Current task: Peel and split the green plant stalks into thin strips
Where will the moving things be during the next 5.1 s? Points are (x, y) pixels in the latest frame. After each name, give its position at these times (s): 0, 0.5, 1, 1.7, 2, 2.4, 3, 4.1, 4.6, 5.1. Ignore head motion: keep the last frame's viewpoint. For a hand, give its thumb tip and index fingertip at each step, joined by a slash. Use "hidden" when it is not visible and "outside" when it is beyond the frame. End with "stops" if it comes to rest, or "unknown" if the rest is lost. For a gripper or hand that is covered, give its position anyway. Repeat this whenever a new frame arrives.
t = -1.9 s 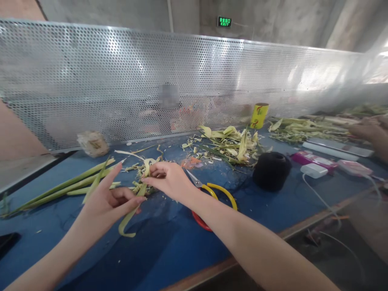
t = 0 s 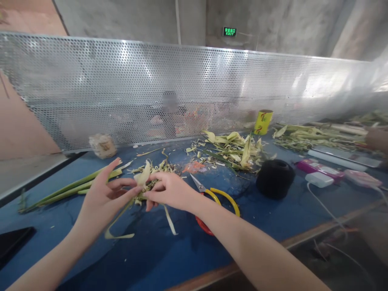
left hand: (142, 188)/(119, 159) (142, 190)/(121, 159) (135, 185)/(118, 161) (137, 185)/(120, 163) (136, 186)/(116, 160) (134, 183)/(113, 160) (143, 197)/(134, 167) (142, 198)/(130, 165) (140, 194)/(127, 164) (148, 201)/(132, 166)
right hand: (144, 197)/(138, 187) (139, 198)/(138, 194) (140, 196)/(139, 196) (137, 192)/(142, 199) (134, 200)/(141, 204) (136, 199)/(144, 201) (144, 188)/(146, 188) (146, 195)/(138, 184) (151, 193)/(140, 187) (138, 203)/(139, 193)

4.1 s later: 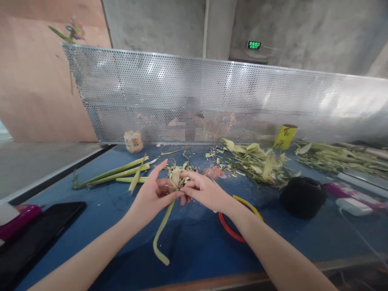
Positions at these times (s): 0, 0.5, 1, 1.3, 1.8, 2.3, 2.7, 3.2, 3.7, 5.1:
right hand: (182, 189)/(175, 178) (186, 188)/(177, 181) (177, 194)/(178, 186) (182, 187)/(181, 186) (182, 179)/(185, 179) (180, 180)/(184, 180) (178, 184)/(175, 186) (178, 187)/(176, 192) (182, 180)/(180, 187) (178, 191)/(178, 192)

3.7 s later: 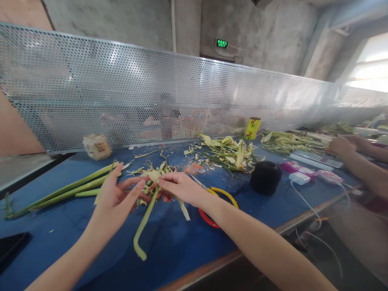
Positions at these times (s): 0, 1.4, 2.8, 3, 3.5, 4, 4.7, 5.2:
pale green leafy plant stalk piece: (154, 184) (151, 189) (149, 190) (149, 190) (150, 190) (151, 187) (156, 190) (158, 188)
left hand: (150, 185)/(129, 163) (150, 190)/(134, 164) (156, 195)/(136, 165) (152, 193)/(133, 163) (154, 194)/(140, 165) (154, 196)/(130, 160) (157, 199)/(135, 168) (155, 197)/(136, 167)
right hand: (156, 184)/(154, 191) (153, 196)/(153, 197) (154, 191)/(157, 188) (158, 189)/(158, 193) (160, 188)/(166, 197) (158, 192)/(152, 186) (155, 194)/(159, 193) (158, 191)/(154, 193)

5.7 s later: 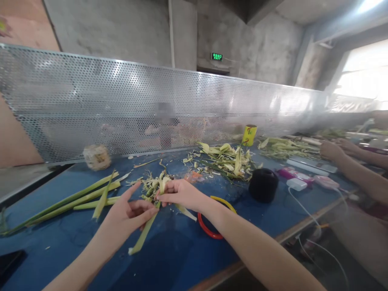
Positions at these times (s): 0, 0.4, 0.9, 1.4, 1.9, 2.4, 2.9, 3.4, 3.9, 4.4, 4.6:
pale green leafy plant stalk piece: (159, 196) (159, 192) (153, 198) (154, 201) (156, 197) (154, 199) (150, 201) (154, 200) (153, 196) (151, 198) (149, 200)
left hand: (159, 208)/(142, 182) (156, 208)/(136, 178) (155, 203)/(136, 175) (159, 209)/(140, 177) (156, 204)/(133, 175) (156, 202)/(135, 174) (155, 201)/(132, 172) (152, 202)/(130, 173) (150, 197)/(129, 172) (156, 206)/(133, 176) (156, 206)/(136, 176)
right hand: (157, 199)/(157, 199) (158, 191)/(154, 199) (156, 196)/(153, 193) (155, 203)/(153, 201) (160, 187)/(162, 190) (152, 206)/(151, 201) (151, 203)/(148, 204) (154, 208)/(153, 207) (156, 194)/(151, 203) (156, 202)/(151, 190) (156, 202)/(152, 190)

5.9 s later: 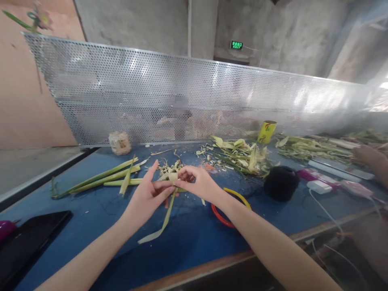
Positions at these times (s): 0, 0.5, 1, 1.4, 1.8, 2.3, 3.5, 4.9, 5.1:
pale green leafy plant stalk piece: (175, 182) (172, 180) (169, 182) (170, 180) (173, 180) (173, 181) (169, 181) (164, 184) (166, 182)
left hand: (177, 189)/(157, 160) (172, 184)/(156, 164) (170, 185)/(156, 165) (168, 184)/(154, 165) (169, 187)/(154, 163) (173, 188)/(155, 161) (164, 182)/(153, 165) (168, 185)/(156, 166) (169, 187)/(156, 165)
right hand: (175, 183)/(178, 182) (184, 173)/(182, 169) (172, 194)/(167, 197) (173, 190)/(169, 190) (175, 183)/(176, 181) (173, 182)/(177, 179) (179, 187)/(173, 186) (170, 196)/(163, 195) (171, 194)/(166, 193)

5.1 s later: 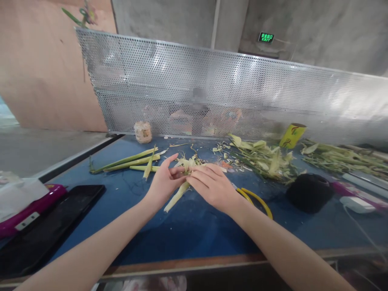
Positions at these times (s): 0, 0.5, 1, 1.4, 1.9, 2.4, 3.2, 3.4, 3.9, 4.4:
left hand: (192, 176)/(179, 155) (193, 181)/(178, 155) (192, 181)/(176, 152) (194, 176)/(179, 156) (192, 174)/(178, 154) (191, 172)/(175, 152) (188, 177)/(169, 148) (190, 179)/(171, 149) (190, 180)/(172, 149) (192, 180)/(175, 151)
right hand: (194, 183)/(189, 182) (197, 177)/(195, 176) (197, 172)/(198, 175) (199, 170)/(199, 176) (202, 172)/(194, 170) (198, 174)/(196, 177) (197, 179)/(196, 180) (193, 182)/(193, 184) (197, 179)/(187, 180) (200, 174)/(195, 170)

